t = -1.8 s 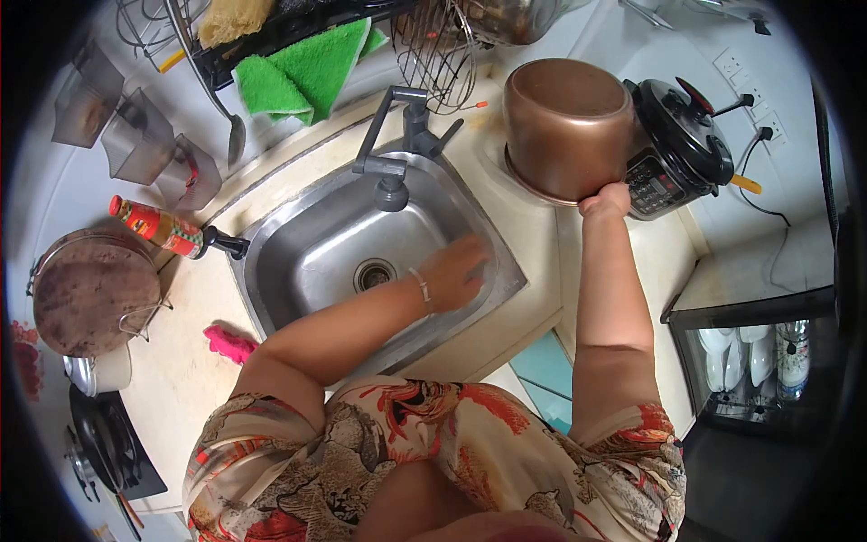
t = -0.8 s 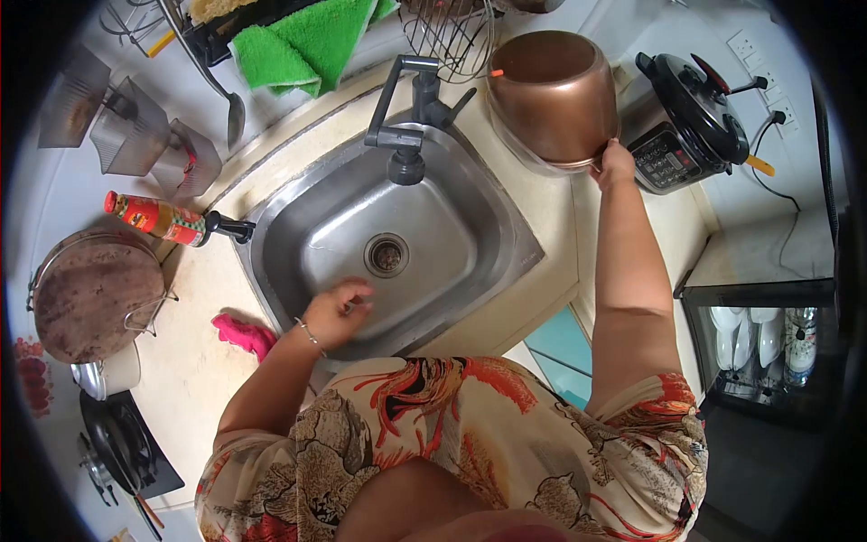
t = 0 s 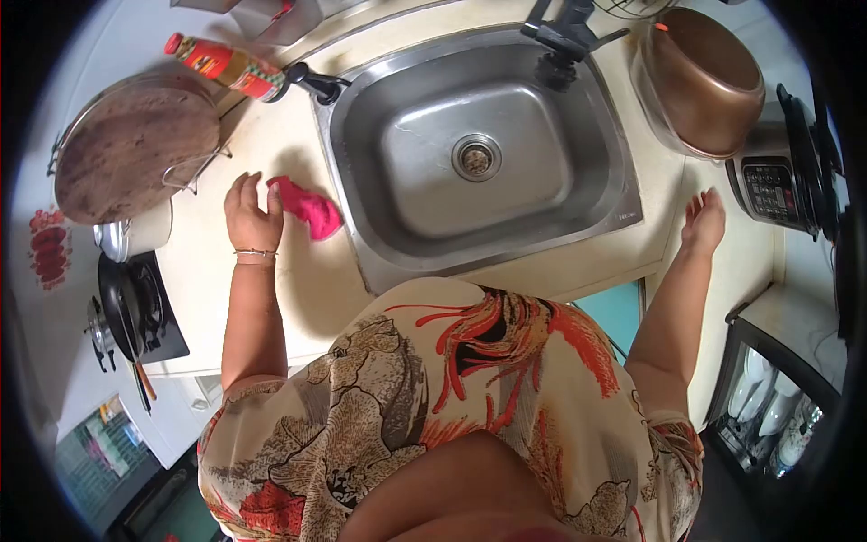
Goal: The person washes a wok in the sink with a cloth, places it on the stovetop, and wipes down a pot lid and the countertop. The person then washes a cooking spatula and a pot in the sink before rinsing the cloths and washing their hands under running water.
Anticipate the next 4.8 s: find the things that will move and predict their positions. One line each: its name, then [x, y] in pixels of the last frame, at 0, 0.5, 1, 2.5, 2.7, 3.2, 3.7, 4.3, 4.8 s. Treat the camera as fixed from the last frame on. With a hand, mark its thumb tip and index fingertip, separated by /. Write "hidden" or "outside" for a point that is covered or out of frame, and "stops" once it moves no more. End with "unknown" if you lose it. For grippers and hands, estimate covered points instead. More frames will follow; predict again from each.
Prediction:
pink cloth: [308, 207] [316, 176] [511, 185] [499, 161] [489, 140] [429, 8] [449, 8] [367, 161] [428, 194]
green cloth: outside outside outside outside outside outside outside [398, 87] [456, 144]
left hand: [280, 187]/[262, 174] [336, 161]/[319, 152] [493, 112]/[513, 134] [520, 177]/[517, 160] [497, 127]/[486, 123] outside outside [351, 91]/[383, 54] [428, 136]/[443, 132]
right hand: [712, 190]/[707, 188] [649, 266]/[647, 260] [530, 130]/[520, 116] [484, 89]/[491, 110] outside unknown

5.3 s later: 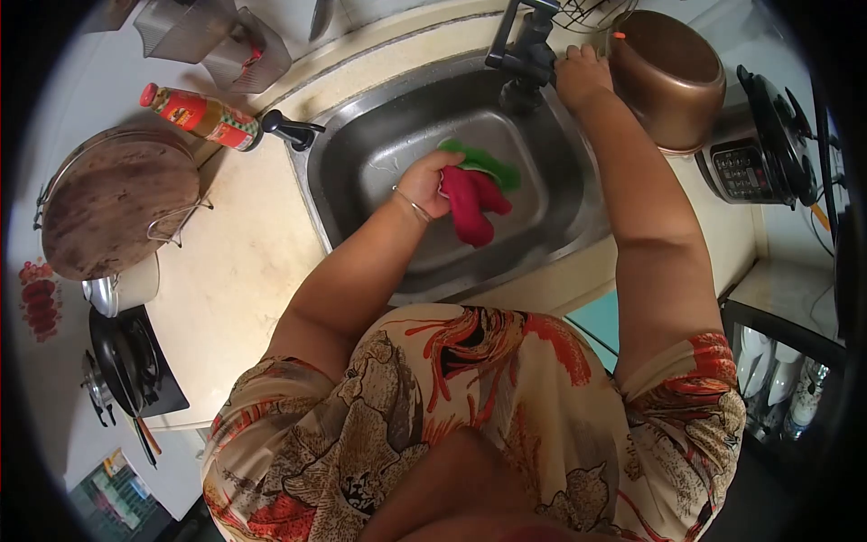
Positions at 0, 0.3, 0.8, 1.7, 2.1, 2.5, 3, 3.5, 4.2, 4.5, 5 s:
pink cloth: [470, 203] [484, 203] [494, 201] [448, 198] [446, 216] [443, 215] [438, 204] [430, 214] [435, 213] [436, 205] [421, 203]
green cloth: [484, 163] [478, 154] [470, 169] [475, 168] [476, 168] [472, 179] [471, 177] [484, 181] stops
left hand: [458, 153]/[473, 151] [476, 157]/[485, 156] [503, 205]/[501, 184] [458, 147]/[469, 155] [462, 170]/[471, 155] [462, 182]/[469, 161] [460, 173]/[462, 164] [462, 189]/[463, 176] [438, 152]/[454, 162] [438, 146]/[457, 158] [487, 212]/[488, 199]
right hand: [565, 74]/[563, 67] [542, 88]/[549, 85] [489, 149]/[473, 152] [500, 150]/[489, 147] [507, 145]/[499, 138] [485, 154]/[472, 151] [483, 168]/[480, 154] [507, 153]/[503, 144] [513, 155]/[502, 153] [510, 155]/[496, 154] [486, 167]/[471, 169]

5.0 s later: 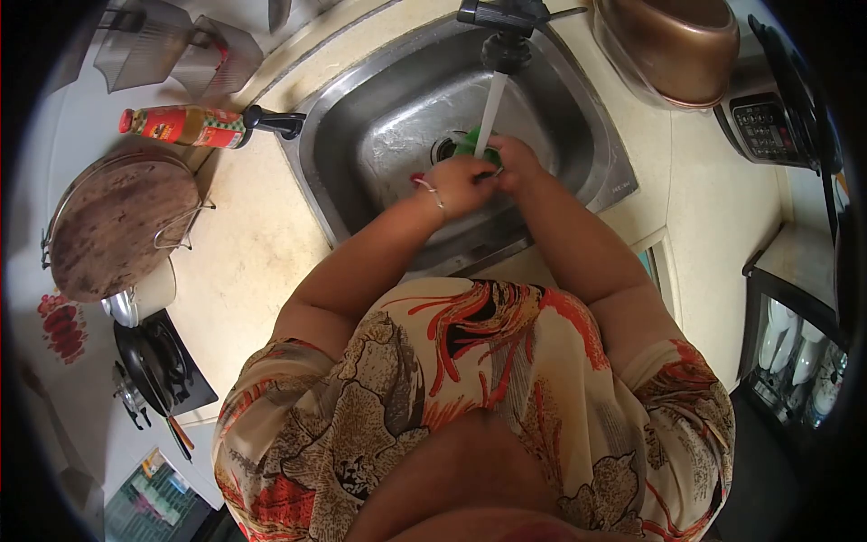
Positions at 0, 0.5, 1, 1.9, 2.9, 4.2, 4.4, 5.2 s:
pink cloth: [419, 178] [453, 195] [450, 189] [443, 182] [460, 176] [461, 175] [459, 175] [474, 151]
green cloth: [477, 149] [476, 170] [471, 155] [476, 156] [468, 143] [471, 133] [470, 142] [493, 120]
left hand: [488, 181]/[488, 166] [463, 142]/[471, 147] [456, 153]/[460, 138] [441, 147]/[443, 135] [449, 118]/[470, 122] [462, 118]/[479, 126] [455, 117]/[467, 121] [466, 105]/[474, 113]
right hand: [485, 132]/[470, 135] [482, 140]/[466, 137] [508, 137]/[481, 137] [508, 129]/[493, 130] [488, 138]/[498, 125] [465, 145]/[478, 131] [470, 143]/[479, 141] [514, 93]/[493, 97]

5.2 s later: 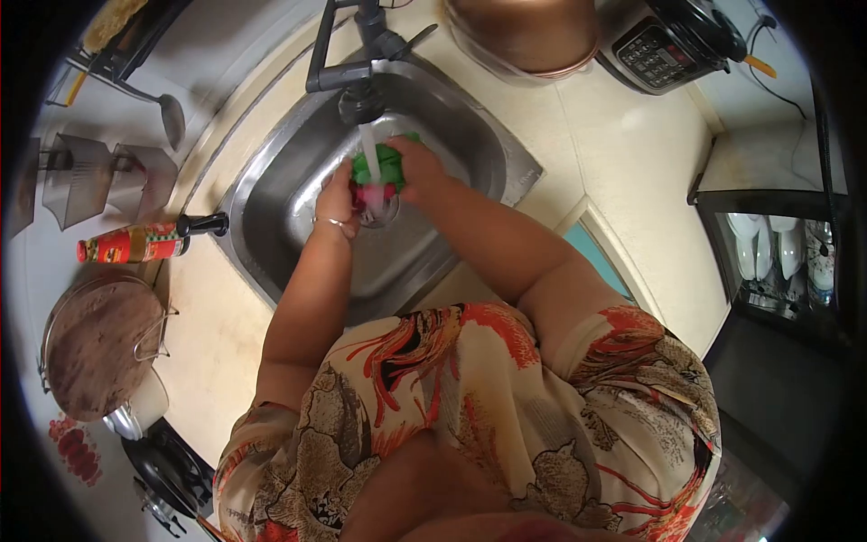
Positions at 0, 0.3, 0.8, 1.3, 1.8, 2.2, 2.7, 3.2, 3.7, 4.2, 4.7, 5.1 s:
pink cloth: [373, 198] hidden hidden hidden hidden hidden hidden hidden [348, 192] [297, 165] [320, 169] hidden
green cloth: [381, 164] [356, 171] [385, 207] [383, 213] [371, 227] [379, 231] [392, 254] [375, 229] [363, 209] [318, 179] [335, 198] [406, 248]
left hand: [351, 160]/[363, 163] [336, 152]/[378, 145] [349, 168]/[392, 160] [347, 190]/[395, 173] [375, 217]/[382, 195] [386, 213]/[383, 202] [396, 240]/[405, 208] [410, 203]/[399, 181] [388, 224]/[377, 198] [345, 185]/[324, 167] [351, 203]/[353, 190] [389, 240]/[435, 227]
right hand: [389, 132]/[375, 143] [357, 174]/[367, 149] [359, 184]/[376, 170] [356, 189]/[345, 167] [304, 202]/[292, 194] [302, 196]/[309, 202] [323, 205]/[334, 211] [339, 172]/[358, 184] [416, 137]/[422, 117] [388, 45]/[419, 26] [395, 74]/[400, 76] [360, 222]/[325, 196]

